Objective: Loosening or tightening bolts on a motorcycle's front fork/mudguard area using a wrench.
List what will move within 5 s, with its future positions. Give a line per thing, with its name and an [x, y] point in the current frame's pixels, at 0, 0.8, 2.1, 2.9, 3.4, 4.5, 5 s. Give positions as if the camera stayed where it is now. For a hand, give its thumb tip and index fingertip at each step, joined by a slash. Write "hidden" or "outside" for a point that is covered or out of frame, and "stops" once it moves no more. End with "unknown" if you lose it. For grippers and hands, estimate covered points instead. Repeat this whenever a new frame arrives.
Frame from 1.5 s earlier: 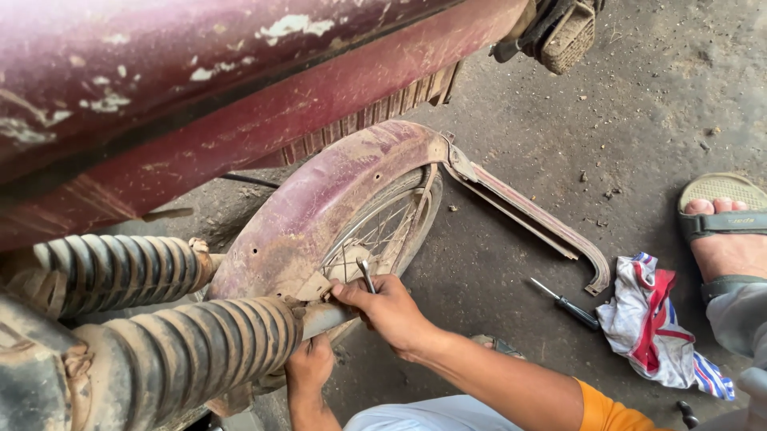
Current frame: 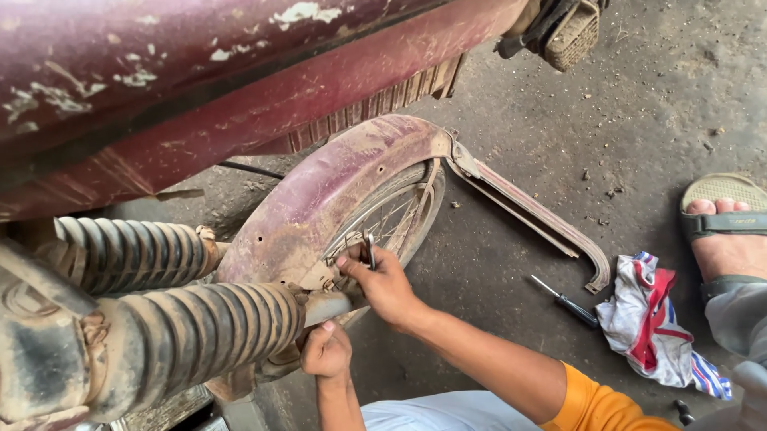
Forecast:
silver open-end wrench: [370, 253] [381, 271] [392, 266] [401, 312] [426, 235] [415, 287] [417, 299]
small steel combination wrench: hidden hidden hidden [361, 378] [377, 372] [359, 362] [362, 368]
small bolt with nut: hidden [361, 276] hidden [375, 346] [373, 342] [388, 332] [394, 341]
left hand: [322, 327]/[321, 304] [332, 325]/[336, 308] [354, 315]/[342, 303] [376, 352]/[367, 336] [371, 353]/[368, 337] [382, 343]/[380, 337] [392, 350]/[388, 343]
right hand: [340, 263]/[340, 273] [362, 284]/[336, 261] [364, 281]/[385, 288] [377, 348]/[392, 340] [415, 255]/[401, 239] [396, 330]/[387, 323] [399, 345]/[390, 335]

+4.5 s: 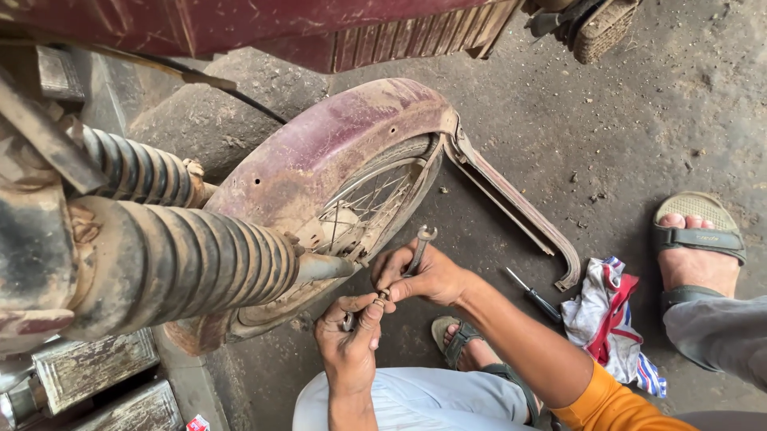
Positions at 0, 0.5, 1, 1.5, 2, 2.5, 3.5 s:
silver open-end wrench: [418, 254] [421, 265] [421, 271] [431, 283] [425, 324] [437, 252] [427, 277]
small steel combination wrench: [349, 322] [352, 328] [348, 332] [346, 329] [344, 327] [343, 330] [353, 340]
small bolt with nut: [383, 296] [389, 304] [382, 316] [373, 317] [371, 313] [370, 309] [382, 303]
left hand: [375, 306]/[373, 299] [385, 314]/[381, 307] [373, 325]/[370, 319] [367, 327]/[366, 313] [358, 311]/[370, 306] [370, 314]/[367, 303] [381, 311]/[373, 302]
right hand: [394, 294]/[384, 286] [397, 308]/[387, 297] [389, 318]/[381, 309] [388, 318]/[380, 305] [401, 318]/[377, 310] [391, 306]/[388, 286] [393, 305]/[388, 293]

